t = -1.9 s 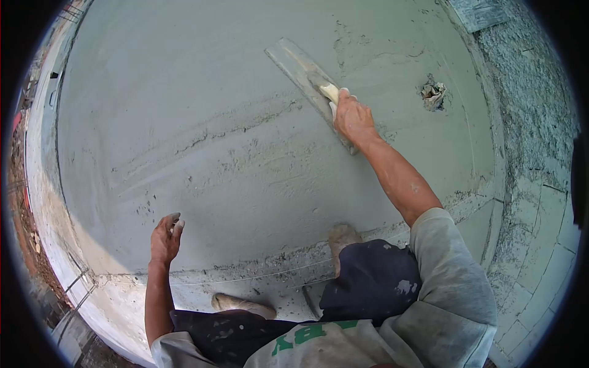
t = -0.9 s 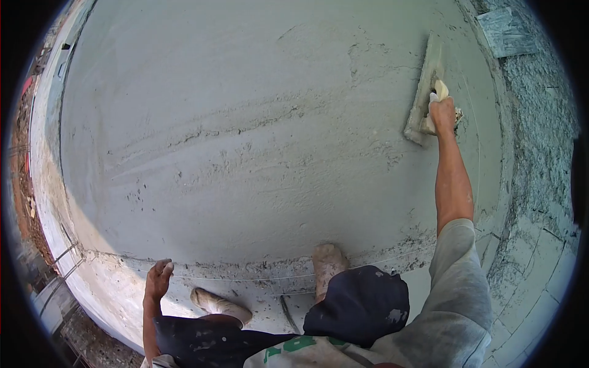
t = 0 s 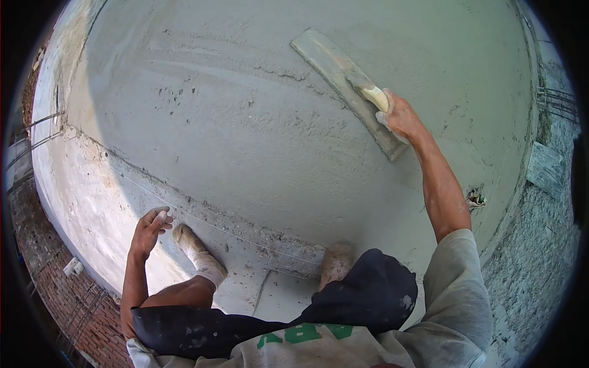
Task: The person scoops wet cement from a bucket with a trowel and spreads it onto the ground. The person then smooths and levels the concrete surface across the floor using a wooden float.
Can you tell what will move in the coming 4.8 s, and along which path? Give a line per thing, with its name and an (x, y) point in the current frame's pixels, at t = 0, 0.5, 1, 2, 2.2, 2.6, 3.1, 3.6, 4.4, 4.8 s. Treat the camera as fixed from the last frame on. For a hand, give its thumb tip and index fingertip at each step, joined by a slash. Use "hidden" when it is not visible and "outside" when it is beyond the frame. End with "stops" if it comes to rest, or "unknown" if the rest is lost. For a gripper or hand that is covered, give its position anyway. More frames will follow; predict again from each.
long cement float with pale wooden handle: (352, 92) (266, 117) (413, 155) (161, 93) (168, 139) (171, 159) (118, 135) (314, 49) (477, 169) (478, 175)
left hand: (163, 212)/(168, 209) (160, 217)/(165, 212) (140, 275)/(145, 272) (160, 271)/(164, 268) (159, 266)/(164, 263) (172, 276)/(177, 273) (168, 270)/(172, 268) (183, 208)/(189, 208) (178, 222)/(175, 221) (174, 234)/(169, 224)
right hand: (381, 115)/(382, 91) (304, 134)/(296, 119) (410, 187)/(417, 175) (164, 99)/(171, 90) (187, 148)/(188, 132) (193, 190)/(198, 173) (118, 145)/(127, 137) (313, 59)/(322, 62) (480, 171)/(474, 171) (486, 174)/(474, 175)

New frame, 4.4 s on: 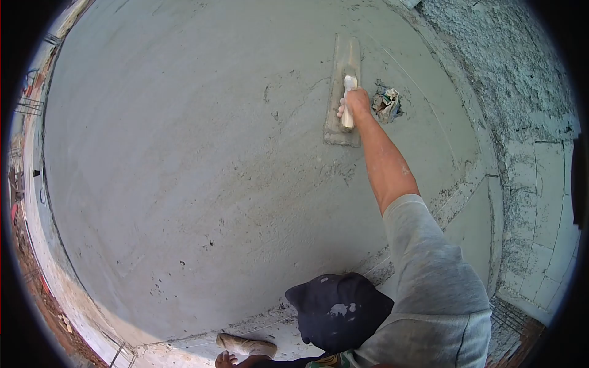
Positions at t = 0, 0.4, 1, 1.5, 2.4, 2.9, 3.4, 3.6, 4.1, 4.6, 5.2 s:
long cement float with pale wooden handle: (345, 89) (353, 90) (359, 86) (284, 104) (376, 141) (365, 127) (345, 141) (311, 175) (372, 139) (257, 173) (193, 217)
left hand: (227, 347)/(227, 347) (234, 354)/(229, 351) (231, 352)/(228, 351) (235, 360)/(236, 359) (224, 350)/(225, 348) (228, 352)/(228, 350) (229, 349)/(225, 345) (237, 351)/(228, 343) (229, 352)/(229, 350) (230, 354)/(236, 353) (237, 365)/(245, 361)
right hand: (347, 87)/(346, 93) (356, 80)/(353, 93) (361, 74)/(359, 87) (284, 106)/(295, 113) (387, 150)/(397, 145) (369, 131)/(381, 131) (350, 151)/(363, 150) (322, 198)/(335, 189) (373, 146)/(384, 145) (263, 182)/(273, 172) (197, 225)/(208, 214)

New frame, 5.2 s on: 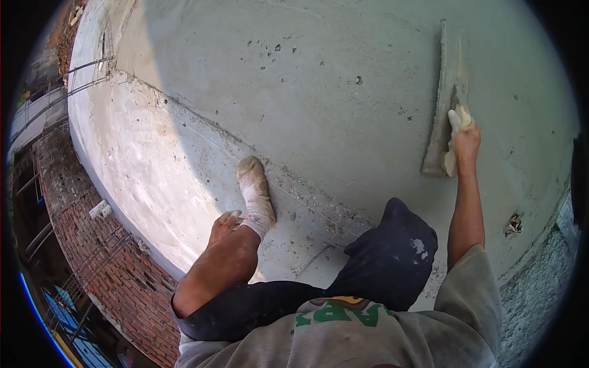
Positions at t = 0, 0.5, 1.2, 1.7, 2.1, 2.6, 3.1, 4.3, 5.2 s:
long cement float with pale wooden handle: (449, 101) (266, 108) (320, 72) (501, 162) (518, 206) (490, 108) (470, 215) (468, 263) (464, 225)
left hand: (235, 212)/(241, 213) (234, 223)/(239, 221) (262, 168)/(257, 163) (250, 196)/(244, 188) (265, 204)/(259, 191) (256, 227)/(257, 215) (238, 200)/(245, 192) (242, 190)/(250, 177) (220, 148)/(221, 152)
right hand: (448, 113)/(456, 119) (283, 119)/(295, 104) (323, 89)/(325, 76) (497, 181)/(503, 183) (525, 208)/(521, 208) (487, 121)/(489, 118) (458, 236)/(463, 238) (466, 262)/(460, 265) (449, 256)/(460, 243)

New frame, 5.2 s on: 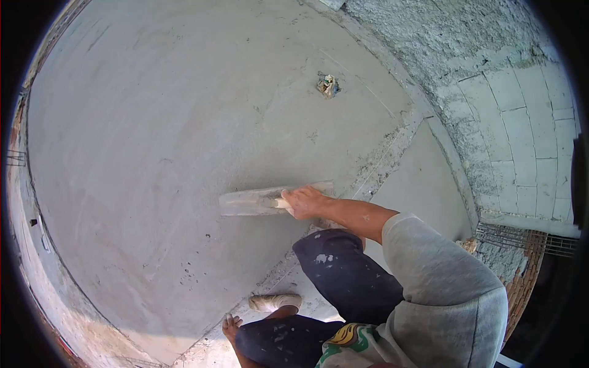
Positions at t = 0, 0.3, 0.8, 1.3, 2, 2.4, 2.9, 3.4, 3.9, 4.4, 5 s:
long cement float with pale wooden handle: (274, 200) (430, 187) (460, 101) (447, 53) outside (281, 23) (284, 19) (273, 14) (300, 16) (291, 2) (301, 13)
left hand: (230, 317)/(234, 317) (208, 337)/(210, 333) (299, 270)/(295, 273) (392, 200)/(381, 210) (339, 113)/(341, 122) (354, 76)/(352, 85) (336, 60)/(332, 64) (312, 45)/(308, 49) (321, 49)/(318, 51) (323, 52)/(322, 54) (308, 42)/(307, 45)
right hand: (296, 209)/(292, 197) (438, 197)/(446, 190) (466, 105)/(468, 105) (454, 56)/(454, 58) outside (287, 24)/(289, 21) (286, 19)/(286, 13) (271, 11)/(270, 9) (313, 17)/(312, 13) (291, 2)/(294, 2) (310, 13)/(309, 10)

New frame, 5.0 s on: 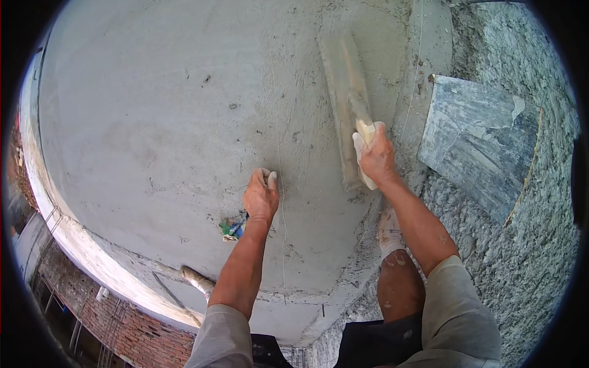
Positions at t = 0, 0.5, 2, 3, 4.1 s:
long cement float with pale wooden handle: (351, 110) (307, 107) (236, 183) outside (331, 38)
left hand: (275, 175)/(268, 177) (286, 191)/(275, 194) (241, 268)/(241, 271) (246, 227)/(245, 233) (301, 234)/(293, 238)
right hand: (358, 132)/(374, 120) (310, 111)/(321, 94) (260, 202)/(256, 192) outside (360, 55)/(367, 39)

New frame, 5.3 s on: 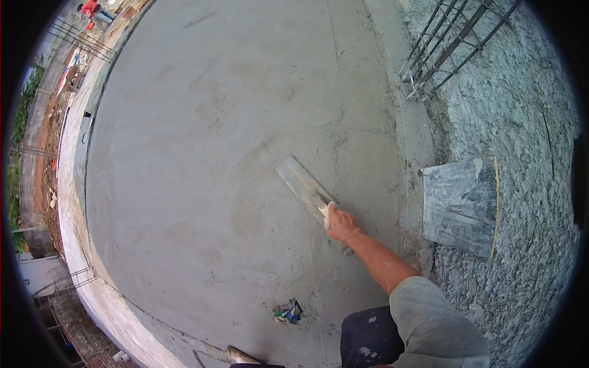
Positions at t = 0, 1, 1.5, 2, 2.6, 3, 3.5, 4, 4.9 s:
long cement float with pale wooden handle: (313, 196) outside outside outside outside outside hidden outside outside
left hand: (317, 353)/(318, 353) outside outside outside outside unknown
right hand: (330, 223)/(333, 207) outside outside outside outside unknown

